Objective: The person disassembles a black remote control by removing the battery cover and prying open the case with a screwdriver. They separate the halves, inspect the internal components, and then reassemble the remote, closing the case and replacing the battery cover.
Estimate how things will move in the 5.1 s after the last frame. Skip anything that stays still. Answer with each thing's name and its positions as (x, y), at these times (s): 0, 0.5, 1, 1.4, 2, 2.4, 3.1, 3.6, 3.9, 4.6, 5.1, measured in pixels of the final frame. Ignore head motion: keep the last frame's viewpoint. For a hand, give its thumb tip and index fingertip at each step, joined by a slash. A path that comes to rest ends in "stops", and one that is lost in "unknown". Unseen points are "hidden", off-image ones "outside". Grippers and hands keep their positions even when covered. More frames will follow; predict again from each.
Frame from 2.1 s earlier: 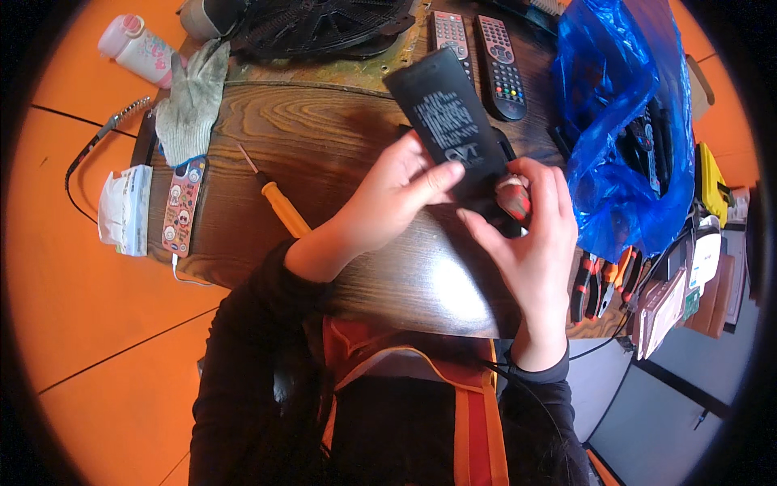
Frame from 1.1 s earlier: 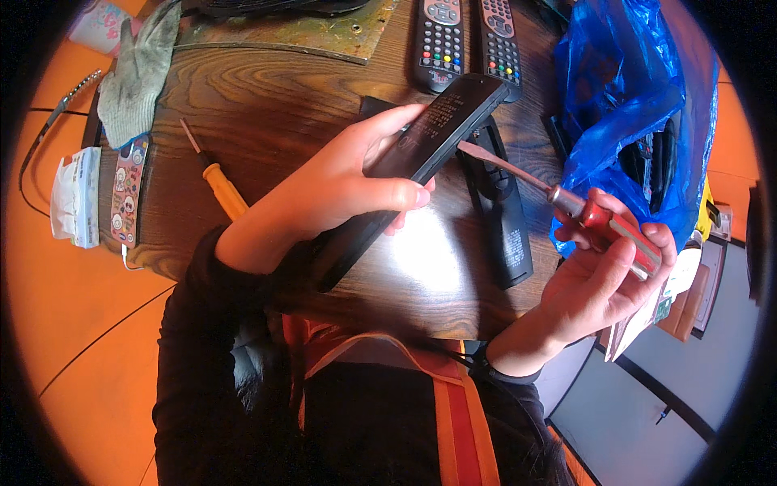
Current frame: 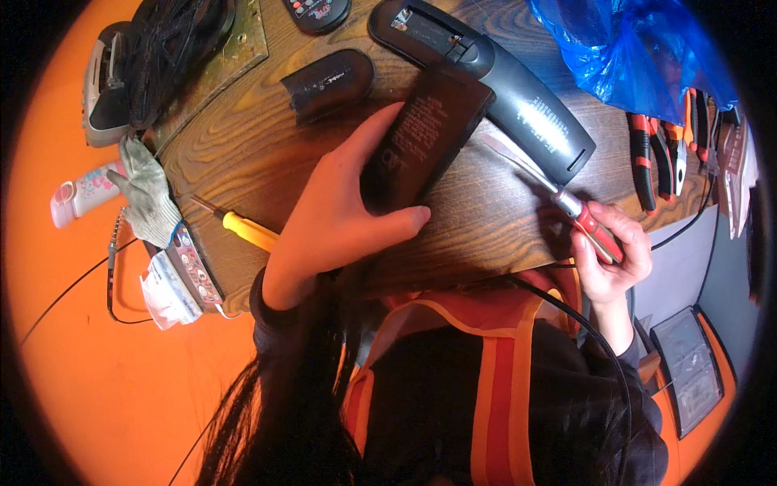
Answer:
black remote front half with circuit board: (410, 170) (412, 170) (419, 158) (414, 149) (414, 170) (417, 159) (453, 177) (447, 175) (437, 190) (445, 177) (458, 205)
black remote back shell: (413, 152) (416, 152) (419, 143) (414, 134) (408, 148) (420, 146) (452, 167) (446, 164) (436, 176) (423, 146) (446, 173)
red-handled flathead screwdriver: (571, 207) (560, 200) (560, 182) (555, 163) (579, 160) (580, 168) (570, 151) (598, 167) (626, 200) (663, 218) (687, 235)
left hand: (424, 214)/(408, 107) (432, 212)/(400, 106) (437, 194)/(393, 96) (431, 190)/(383, 99) (434, 195)/(408, 110) (429, 204)/(397, 101) (447, 230)/(440, 126) (428, 228)/(434, 121) (401, 233)/(428, 110) (391, 209)/(397, 101) (397, 224)/(428, 124)
right hand: (572, 231)/(593, 205) (565, 225)/(583, 201) (561, 214)/(580, 186) (578, 183)/(573, 163) (590, 201)/(609, 168) (586, 199)/(606, 170) (577, 180)/(586, 143) (599, 199)/(614, 158) (635, 236)/(650, 189) (665, 267)/(694, 207) (692, 285)/(718, 233)

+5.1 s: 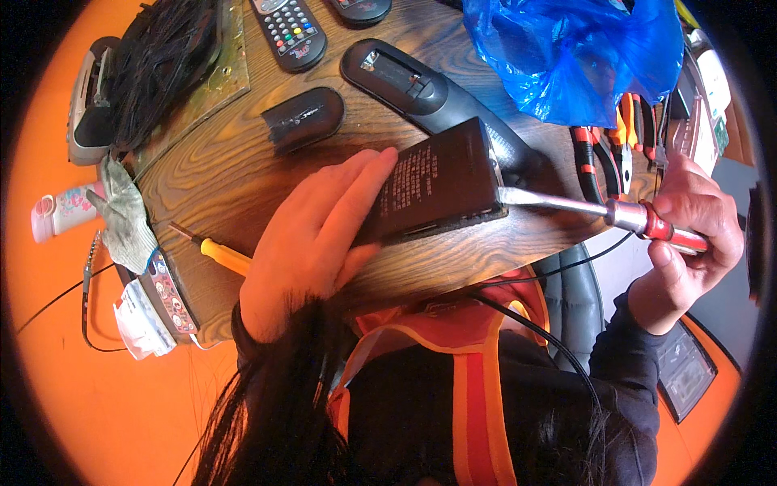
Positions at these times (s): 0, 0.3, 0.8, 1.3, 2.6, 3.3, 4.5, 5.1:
black remote front half with circuit board: (419, 222) (427, 224) (424, 219) (415, 223) (405, 247) (399, 211) (387, 193) (220, 155)
black remote back shell: (407, 194) (415, 203) (412, 194) (409, 190) (399, 208) (395, 181) (379, 165) (158, 179)
red-handled flathead screwdriver: (629, 216) (591, 190) (528, 144) (610, 161) (658, 138) (593, 161) (511, 114) (595, 72)
left hand: (365, 245)/(391, 151) (379, 244)/(400, 161) (381, 235)/(397, 156) (369, 228)/(396, 150) (355, 239)/(386, 172) (362, 211)/(382, 151) (359, 209)/(364, 154) (176, 157)/(224, 90)
right hand: (642, 257)/(659, 207) (617, 226)/(624, 174) (540, 168)/(525, 135) (633, 230)/(651, 129) (722, 147)/(698, 69) (613, 220)/(668, 105) (474, 124)/(546, 71) (615, 86)/(669, 45)

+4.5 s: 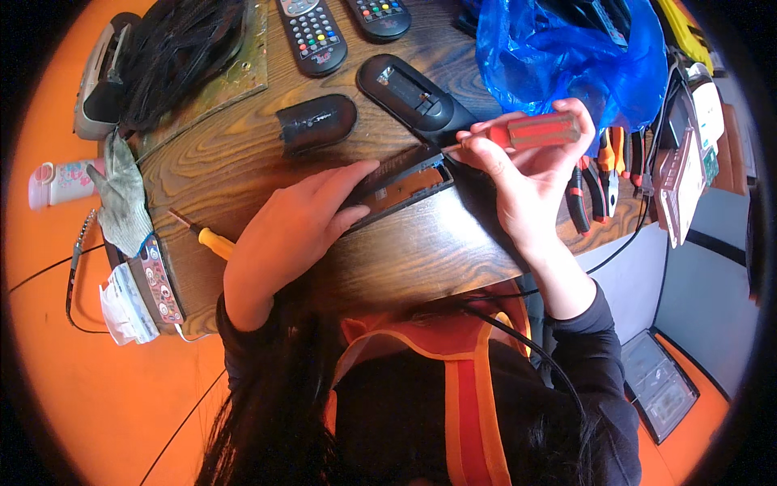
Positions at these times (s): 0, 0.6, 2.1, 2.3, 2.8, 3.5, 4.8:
black remote front half with circuit board: (388, 200) (238, 144) (313, 115) (357, 86) (423, 42) (355, 100) (167, 223)
black remote back shell: (382, 174) (175, 157) (283, 153) (259, 160) (375, 185) (331, 236) (344, 239)
red-handled flathead screwdriver: (510, 136) (585, 103) (344, 132) (423, 77) (509, 44) (431, 79) (455, 90)
left hand: (360, 213)/(370, 162) (195, 139)/(250, 83) (289, 142)/(292, 112) (260, 136)/(273, 96) (374, 173)/(374, 149) (317, 145)/(319, 117) (132, 231)/(144, 175)
right hand: (476, 142)/(545, 99) (605, 116)/(658, 80) (348, 143)/(326, 86) (376, 101)/(379, 65) (444, 53)/(445, 15) (371, 110)/(373, 70) (377, 297)/(341, 261)

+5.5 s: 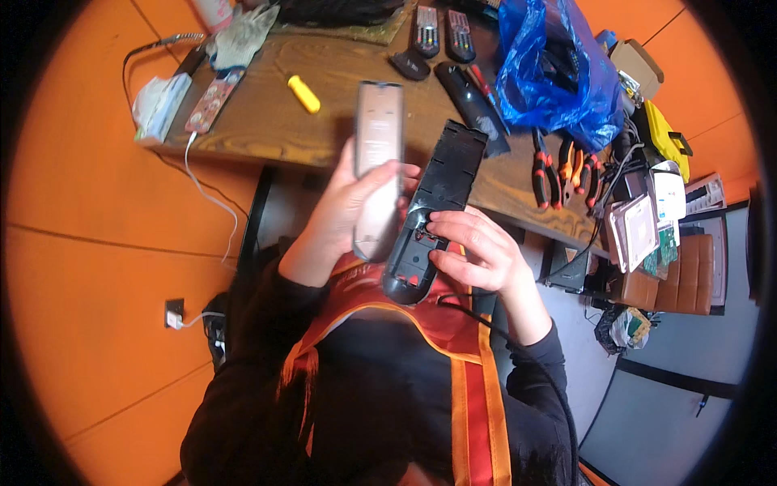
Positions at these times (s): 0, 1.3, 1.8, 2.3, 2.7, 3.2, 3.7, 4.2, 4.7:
black remote front half with circuit board: (379, 168) (370, 339) (400, 364) (394, 362) (388, 365) (397, 377) (395, 388) stops
black remote back shell: (435, 209) (413, 366) (436, 388) (427, 380) (419, 387) (484, 384) (483, 398) (482, 391) (491, 377)
left hand: (398, 168)/(385, 136) (409, 366)/(373, 304) (431, 390)/(411, 335) (422, 379)/(415, 335) (414, 385)/(412, 342) (397, 379)/(416, 362) (391, 394)/(411, 377) (393, 390)/(412, 372) (397, 391)/(417, 372)
right hand: (441, 253)/(435, 251) (577, 472)/(584, 452) (464, 392)/(450, 337) (455, 357)/(450, 319) (460, 384)/(459, 325) (543, 397)/(516, 326) (535, 424)/(518, 346) (537, 414)/(507, 351) (555, 386)/(481, 369)

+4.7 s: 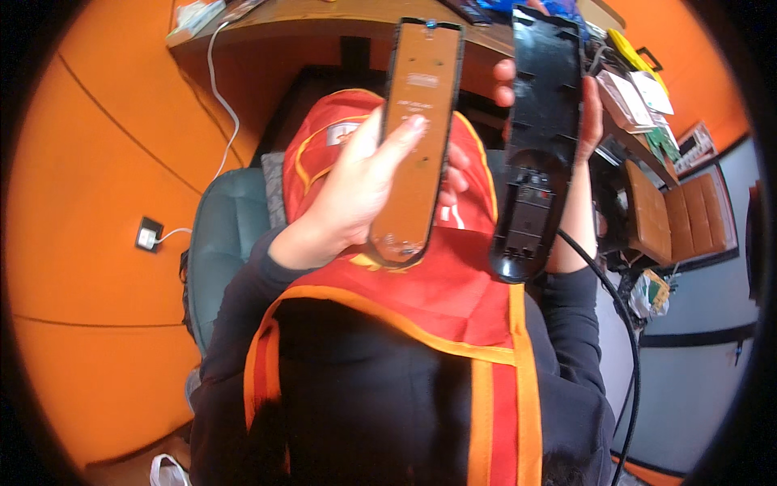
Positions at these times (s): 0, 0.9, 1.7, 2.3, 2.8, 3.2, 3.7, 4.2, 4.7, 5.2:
black remote front half with circuit board: (415, 140) (359, 117) (347, 115) (340, 117) (339, 116) (336, 114) (333, 111) (333, 112) (351, 120) (349, 114)
black remote back shell: (539, 143) (504, 125) (451, 162) (477, 191) (479, 214) (486, 193) (489, 188) (467, 203) (478, 216) (501, 146)
left hand: (418, 113)/(442, 114) (355, 86)/(378, 66) (345, 93)/(364, 67) (339, 92)/(361, 69) (330, 92)/(350, 69) (336, 92)/(349, 68) (332, 90)/(347, 68) (328, 89)/(343, 69) (344, 94)/(349, 78) (340, 88)/(360, 70)
right hand: (606, 77)/(511, 47) (481, 154)/(474, 95) (418, 204)/(403, 139) (431, 179)/(431, 160) (429, 185)/(427, 179) (429, 191)/(436, 163) (432, 187)/(434, 166) (403, 221)/(400, 160) (405, 217)/(428, 180) (449, 168)/(468, 103)

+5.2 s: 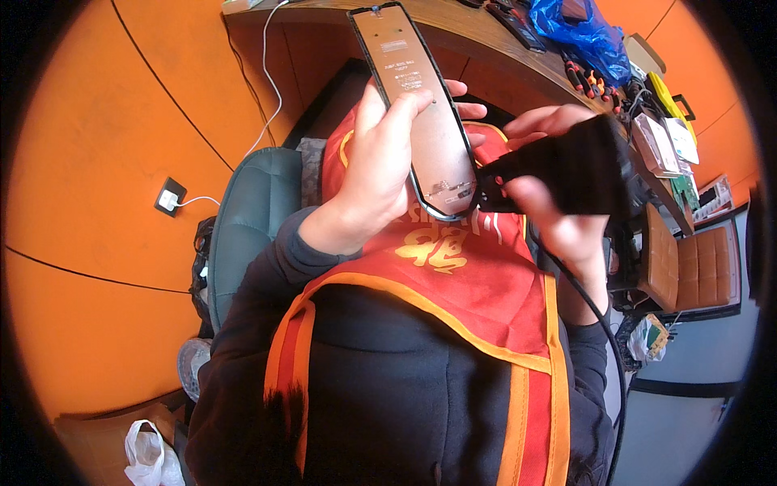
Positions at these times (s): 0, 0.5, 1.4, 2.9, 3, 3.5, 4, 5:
black remote front half with circuit board: (419, 112) (427, 98) (359, 57) (430, 100) (430, 101) (428, 103) (441, 135) (448, 148)
black remote back shell: (561, 170) (513, 163) (623, 66) (613, 119) (611, 119) (538, 83) (485, 115) (478, 121)
left hand: (417, 85)/(435, 72) (388, 63)/(455, 72) (391, 79)/(370, 8) (412, 115)/(420, 48) (411, 114)/(419, 49) (484, 160)/(462, 83) (510, 193)/(503, 111) (512, 199)/(512, 119)
right hand: (513, 181)/(538, 126) (559, 111)/(494, 106) (659, 124)/(593, 80) (656, 111)/(596, 79) (654, 109)/(593, 78) (551, 158)/(566, 89) (513, 184)/(509, 109) (505, 190)/(500, 115)

